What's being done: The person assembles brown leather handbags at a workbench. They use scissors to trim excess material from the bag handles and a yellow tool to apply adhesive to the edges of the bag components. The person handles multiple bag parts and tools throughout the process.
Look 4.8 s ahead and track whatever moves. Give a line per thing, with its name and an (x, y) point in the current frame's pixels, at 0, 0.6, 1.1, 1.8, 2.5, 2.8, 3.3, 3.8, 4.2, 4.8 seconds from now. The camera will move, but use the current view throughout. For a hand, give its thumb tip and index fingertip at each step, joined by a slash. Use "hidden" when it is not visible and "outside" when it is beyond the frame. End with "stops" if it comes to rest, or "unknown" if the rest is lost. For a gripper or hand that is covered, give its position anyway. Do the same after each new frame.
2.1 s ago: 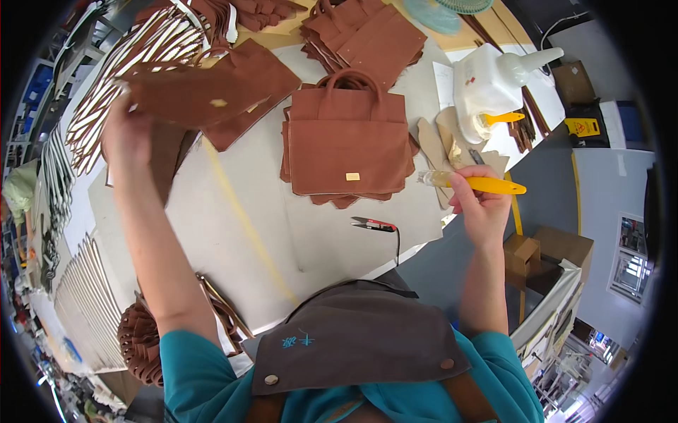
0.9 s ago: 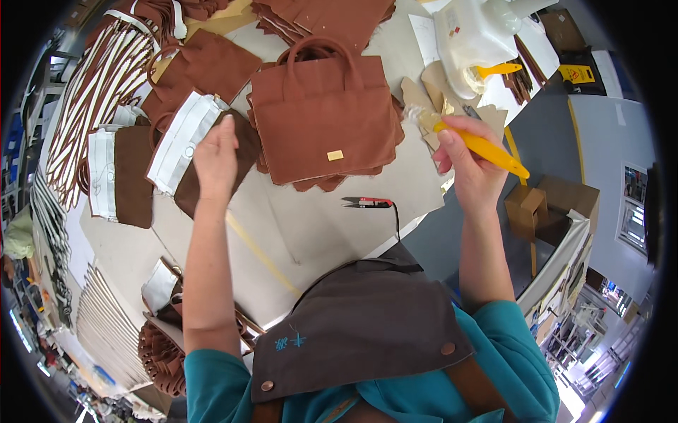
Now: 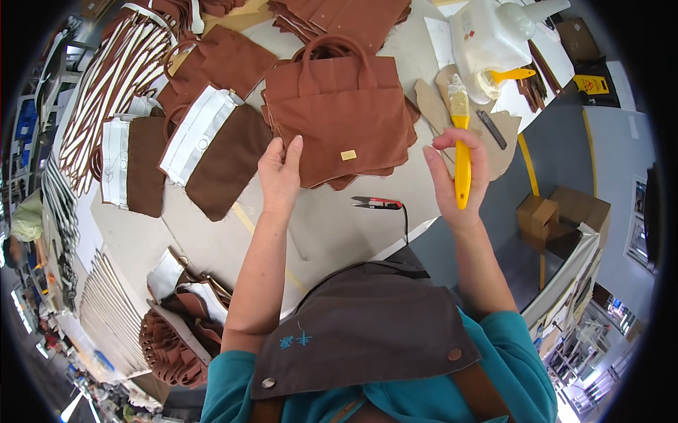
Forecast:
yellow-handled glue brush: (462, 143) (459, 127) (446, 132) (448, 126) (445, 124) (476, 135) (495, 167) (512, 148) (506, 112) (496, 102)
brown leather bag panel with handle: (337, 118) (337, 118) (337, 116) (345, 113) stops
left hand: (300, 142)/(298, 149) (286, 149)/(284, 159) (300, 118)/(293, 114) (325, 107)/(310, 118) (295, 174)/(284, 159) (285, 228)/(290, 231) (289, 212)/(295, 223) (307, 204)/(306, 212) (303, 195)/(310, 204) (319, 191)/(322, 195)
right hand: (427, 152)/(448, 131) (430, 142)/(446, 125) (419, 144)/(433, 125) (430, 136)/(440, 120) (431, 135)/(438, 117) (467, 132)/(462, 115) (509, 163)/(496, 160) (521, 154)/(514, 155) (513, 111)/(505, 113) (507, 107)/(496, 107)

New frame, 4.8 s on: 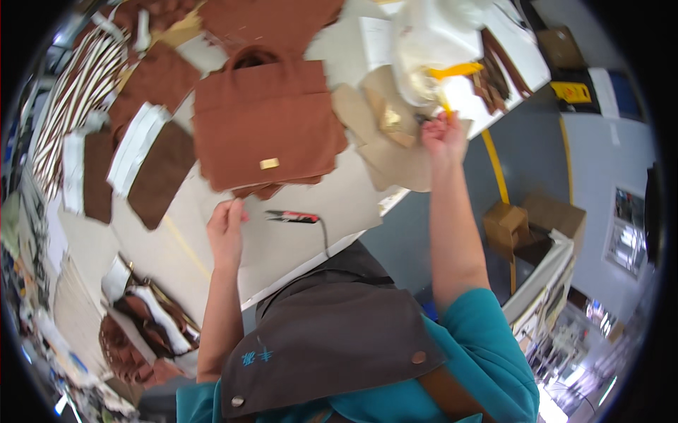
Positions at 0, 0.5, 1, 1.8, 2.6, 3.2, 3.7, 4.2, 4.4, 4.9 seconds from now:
brown leather bag panel with handle: (265, 124) (265, 124) (264, 125) (276, 121) (285, 138) (224, 257) (233, 231) (283, 215) (348, 156) (342, 127)
stack of brown leather bag panels: (270, 132) (270, 132) (270, 132) (270, 132) (270, 132) (270, 132) (270, 132) (270, 132) (246, 125) (261, 129)
left hand: (236, 204)/(241, 208) (207, 186)/(206, 179) (219, 159)/(217, 176) (269, 156)/(250, 130) (207, 185)/(235, 160) (180, 260)/(182, 234) (192, 208)/(185, 189) (202, 189)/(206, 181) (214, 136)/(201, 133) (234, 141)/(234, 137)
right hand: (457, 110)/(444, 111) (461, 110)/(448, 108) (423, 134)/(417, 147) (261, 111)/(255, 102) (271, 93)/(248, 87) (268, 244)/(261, 231) (274, 228)/(272, 233) (333, 229)/(335, 234) (416, 184)/(409, 189) (365, 112)/(365, 118)

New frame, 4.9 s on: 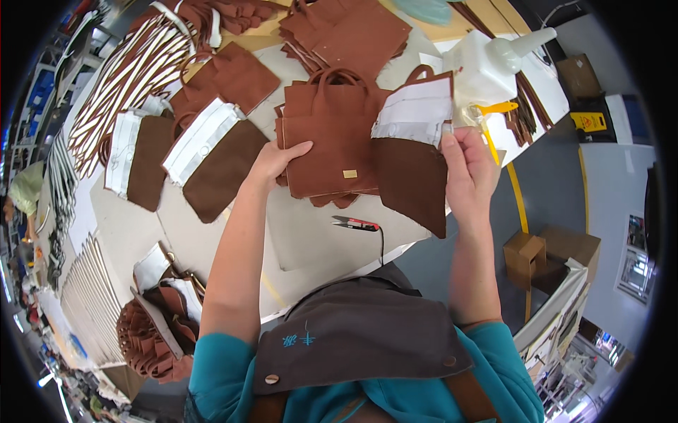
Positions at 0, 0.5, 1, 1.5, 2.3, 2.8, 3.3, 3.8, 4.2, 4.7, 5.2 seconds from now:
brown leather bag panel with handle: (414, 146) (333, 148) hidden hidden hidden hidden hidden hidden hidden hidden hidden
stack of brown leather bag panels: (332, 141) (268, 122) (319, 168) (323, 172) (325, 161) stops
brown leather bag panel with handle: hidden hidden (325, 166) (330, 164) (330, 164) (330, 164) (312, 159) (308, 149) (275, 140) (212, 162) (217, 186)
left hand: (311, 147)/(305, 144) (262, 186)/(258, 180) (366, 197)/(354, 198) (278, 194)/(263, 167) (297, 200)/(294, 182) (340, 195)/(333, 166) (373, 200)/(347, 159) (321, 161)/(320, 155) (255, 143)/(267, 134) (153, 175)/(185, 143) (158, 216)/(187, 181)
right hand: (448, 135)/(445, 140) (373, 129)/(368, 131) (368, 152)/(365, 144) (383, 182)/(377, 170) (392, 171)/(392, 160) (376, 177)/(382, 173) (368, 169)/(376, 174) (367, 173)/(361, 160) (328, 193)/(321, 165) (335, 196)/(329, 177) (348, 198)/(348, 196)

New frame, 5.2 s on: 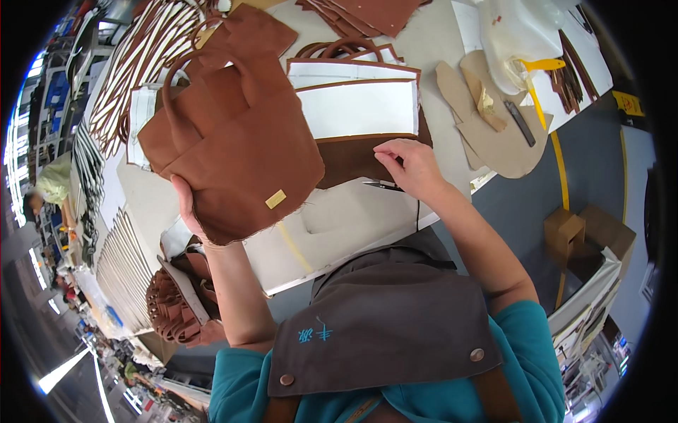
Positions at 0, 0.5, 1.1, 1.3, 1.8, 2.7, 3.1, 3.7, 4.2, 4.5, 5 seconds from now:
brown leather bag panel with handle: (233, 148) (216, 192) (288, 202) (289, 202) (288, 203) (283, 280) (273, 298) (245, 276) (286, 267) (282, 253) (286, 227)
left hand: (172, 185)/(201, 145) (219, 210)/(220, 179) (346, 200)/(333, 173) (342, 189)/(332, 166) (346, 187)/(332, 159) (300, 231)/(295, 224) (281, 226)/(280, 214) (256, 267)/(243, 261) (266, 238)/(265, 231) (265, 200)/(268, 194) (265, 178)/(268, 174)
right hand: (380, 156)/(380, 154) (287, 224)/(267, 190) (360, 185)/(351, 171) (354, 176)/(349, 169) (350, 170)/(351, 166) (325, 254)/(325, 239) (305, 256)/(306, 244) (255, 261)/(257, 252) (289, 240)/(284, 230) (296, 218)/(285, 192) (397, 189)/(402, 178)

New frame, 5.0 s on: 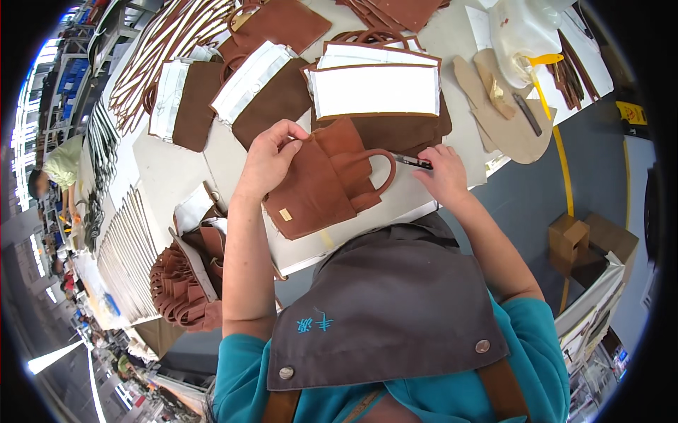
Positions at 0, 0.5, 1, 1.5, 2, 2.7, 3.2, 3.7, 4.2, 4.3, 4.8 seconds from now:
red and black thread snips: (412, 161) (434, 173) (349, 182) (353, 182) (348, 171) (355, 170) (358, 169) (357, 156) (370, 171) (373, 168) (376, 173)
brown leather bag panel with handle: (321, 182) (330, 191) (332, 205) (332, 206) (338, 204) (340, 201) (339, 200) (335, 206) (347, 216) (343, 227) (337, 227)
left hand: (298, 143)/(301, 138) (320, 159)/(318, 152) (318, 176)/(319, 169) (323, 181)/(324, 173) (327, 172)/(329, 165) (329, 169)/(331, 162) (332, 167)/(332, 162) (327, 173)/(325, 166) (339, 215)/(351, 194) (337, 212)/(349, 194) (350, 193)/(350, 181)
right hand: (418, 168)/(423, 157) (432, 184)/(436, 183) (356, 165)/(343, 187) (358, 168)/(343, 185) (357, 168)/(347, 176) (361, 161)/(351, 174) (360, 157)/(351, 171) (349, 165)/(343, 178) (352, 190)/(350, 194) (356, 190)/(355, 197) (370, 191)/(377, 195)

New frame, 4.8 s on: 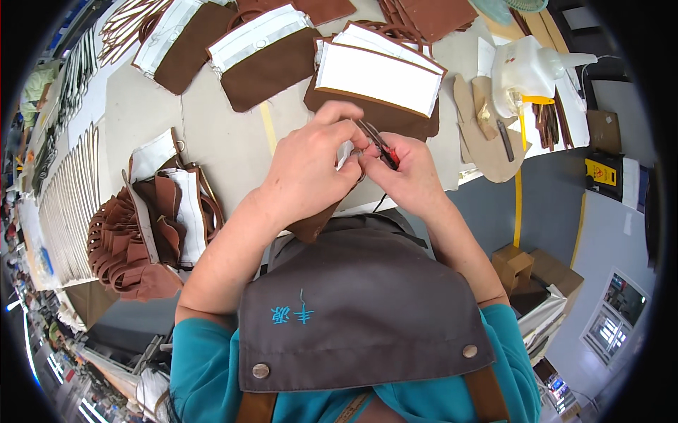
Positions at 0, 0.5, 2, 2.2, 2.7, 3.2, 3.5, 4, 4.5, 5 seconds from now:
red and black thread snips: (380, 145) (394, 150) (385, 127) (390, 130) (401, 125) (412, 121) (413, 132) (423, 156) (400, 166) (397, 141)
brown leather bag panel with handle: (328, 190) (325, 184) (354, 178) (356, 179) (356, 167) (356, 155) (349, 159) (332, 166) (330, 167) (297, 174)
left hand: (349, 158)/(352, 147) (364, 155)/(369, 142) (377, 149)/(376, 147) (379, 152)/(379, 148) (344, 146)/(346, 142) (383, 171)/(387, 166) (388, 170)/(386, 168) (328, 178)/(332, 174) (272, 165)/(271, 159) (282, 158)/(287, 160)
right hand: (367, 162)/(372, 168) (381, 165)/(387, 164) (378, 152)/(384, 138) (380, 156)/(383, 142) (388, 153)/(383, 140) (394, 149)/(393, 132) (395, 152)/(396, 141) (405, 162)/(408, 160) (385, 172)/(390, 172) (370, 155)/(376, 149)

